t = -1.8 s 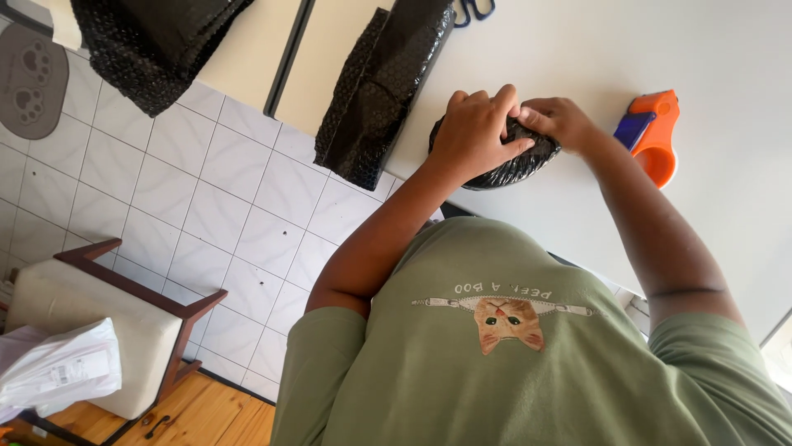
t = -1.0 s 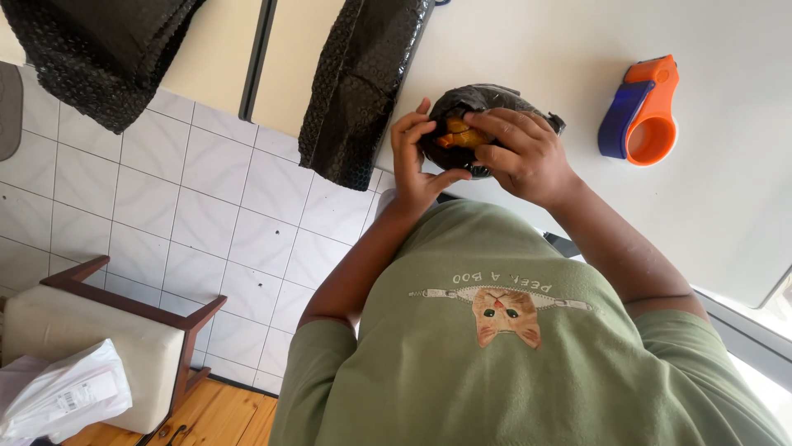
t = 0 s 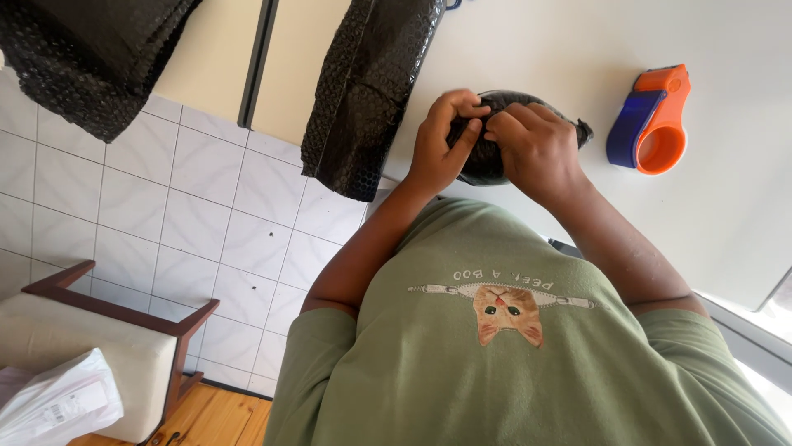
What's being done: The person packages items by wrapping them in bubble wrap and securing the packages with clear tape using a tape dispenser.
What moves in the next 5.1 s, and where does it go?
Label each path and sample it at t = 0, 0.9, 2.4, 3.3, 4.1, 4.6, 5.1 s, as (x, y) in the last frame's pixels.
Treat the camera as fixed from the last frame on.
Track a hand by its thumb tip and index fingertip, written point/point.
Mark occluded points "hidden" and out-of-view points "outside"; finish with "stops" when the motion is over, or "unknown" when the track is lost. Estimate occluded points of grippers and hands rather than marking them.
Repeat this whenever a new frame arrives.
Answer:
small black bubble-wrapped package: (505, 134) (551, 199) (583, 224) (760, 310) stops
orange and blue tape dispenser: (650, 120) (654, 120) (701, 187) (723, 212) outside (704, 97) (698, 133)
strip of clear tape: hidden hidden hidden hidden outside (774, 114) (785, 144)
left hand: (478, 118)/(479, 109) (568, 143)/(603, 130) (599, 174)/(632, 157) (683, 194)/(684, 180) outside (747, 131)/(768, 120) (749, 210)/(782, 199)
right hand: (492, 128)/(498, 130) (615, 147)/(662, 135) (744, 216)/(727, 175) (709, 226)/(756, 238) (773, 192)/(788, 179) (665, 136)/(687, 107) (752, 238)/outside

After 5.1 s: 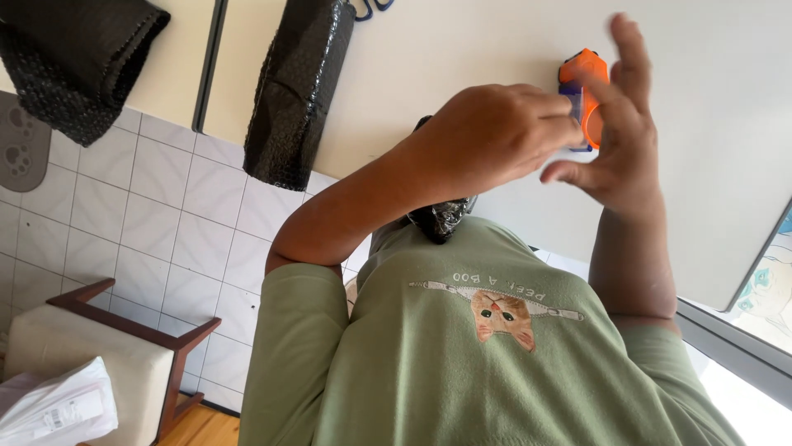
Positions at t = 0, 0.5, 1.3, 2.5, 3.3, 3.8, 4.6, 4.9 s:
small black bubble-wrapped package: (439, 213) (439, 213) (420, 161) (451, 149) (445, 150) (438, 148) (441, 161) (454, 170)
strip of clear tape: (584, 91) (617, 119) (519, 130) (562, 197) (472, 168) (471, 167) (481, 178) (478, 180)
left hand: (551, 152)/(570, 136) (412, 145)/(414, 36) (439, 149)/(440, 146) (444, 201)/(439, 177) (450, 209)/(443, 189) (450, 221)/(442, 204) (450, 215)/(439, 198) (451, 203)/(440, 187)
right hand: (541, 173)/(606, 51) (576, 154)/(623, 104) (466, 174)/(536, 140) (543, 202)/(557, 192) (466, 185)/(461, 194) (477, 184)/(542, 148) (478, 189)/(554, 162) (466, 205)/(545, 175)

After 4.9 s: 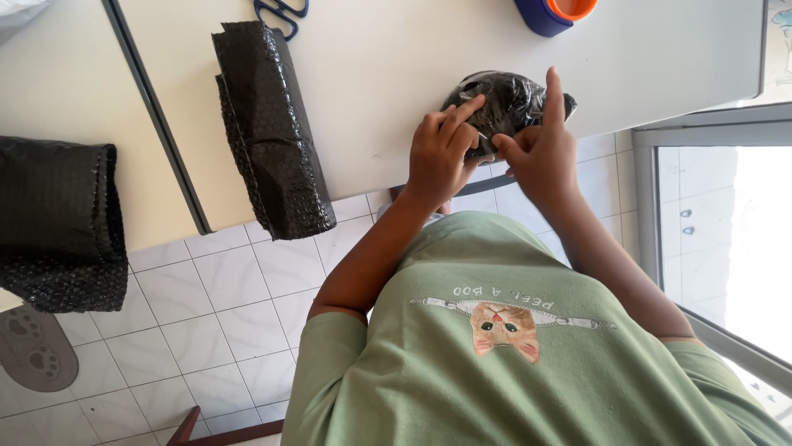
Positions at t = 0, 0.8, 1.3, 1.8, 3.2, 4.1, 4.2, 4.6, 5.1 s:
small black bubble-wrapped package: (502, 111) (489, 98) (428, 201) (188, 352) outside outside outside stops
black bubble wrap bundle with red item: (59, 221) (59, 221) (59, 221) (59, 221) (59, 221) (59, 221) (59, 221) (47, 200) (139, 174)
left hand: (483, 150)/(468, 141) (485, 159)/(438, 91) (445, 287)/(353, 221) (182, 423)/(175, 364) outside outside outside outside outside
right hand: (499, 143)/(560, 71) (496, 146)/(495, 102) (467, 248)/(456, 152) (211, 365)/(199, 295) outside outside outside outside (86, 243)/(43, 209)

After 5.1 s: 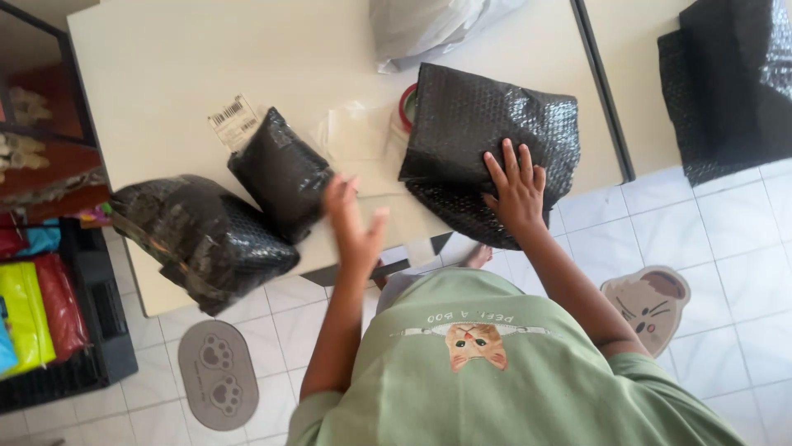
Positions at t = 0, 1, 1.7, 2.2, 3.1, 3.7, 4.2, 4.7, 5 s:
black bubble wrap bundle with red item: (491, 149) (499, 133) (570, 118) (576, 103) (586, 92) (584, 93) (565, 92) (571, 88) (581, 87)
folded black bubble wrap sheet: (730, 89) (730, 89) (730, 89) (730, 89) (730, 89) (730, 89) (730, 89) (745, 61) (790, 42)
left hand: (385, 208)/(354, 180) (494, 166)/(493, 180) (507, 171)/(497, 162) (509, 157)/(492, 144) (521, 74)/(509, 73) (526, 63)/(518, 71) (606, 91)/(564, 54) (595, 107)/(576, 47) (588, 110)/(563, 46)
right hand: (488, 197)/(488, 155) (521, 174)/(530, 132) (597, 166)/(593, 130) (665, 170)/(648, 166) (662, 114)/(673, 95) (651, 127)/(638, 119) (584, 168)/(577, 171) (715, 97)/(783, 33) (757, 82)/outside

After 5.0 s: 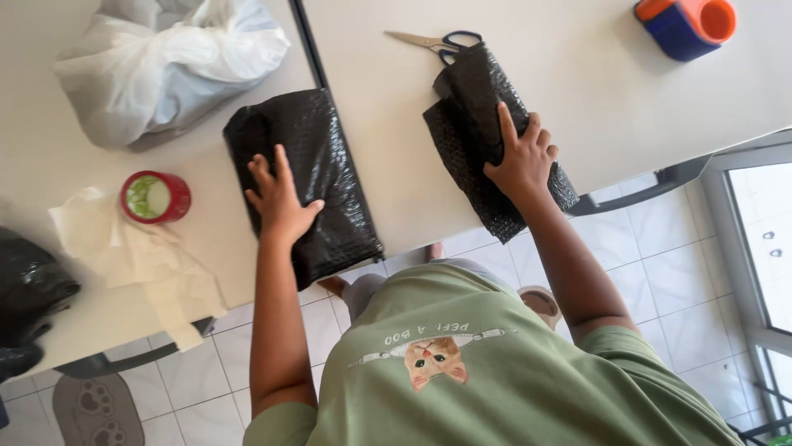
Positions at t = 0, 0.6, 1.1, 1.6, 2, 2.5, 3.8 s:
orange and blue tape dispenser: (684, 25) (655, 32) (442, 60) (175, 192) (203, 195) (363, 207) (306, 290)
black bubble wrap bundle with red item: (303, 183) (293, 196) (294, 202) (268, 232) (277, 221) (291, 203) (292, 210)
left hand: (322, 203)/(274, 146) (344, 202)/(275, 155) (296, 185)/(276, 157) (289, 189)/(227, 170) (322, 181)/(259, 156) (327, 185)/(264, 151) (333, 221)/(359, 217)
right hand: (489, 169)/(504, 104) (671, 45)/(661, 40) (501, 89)/(501, 36) (304, 157)/(265, 125) (316, 171)/(283, 138) (444, 201)/(415, 165) (416, 256)/(378, 236)

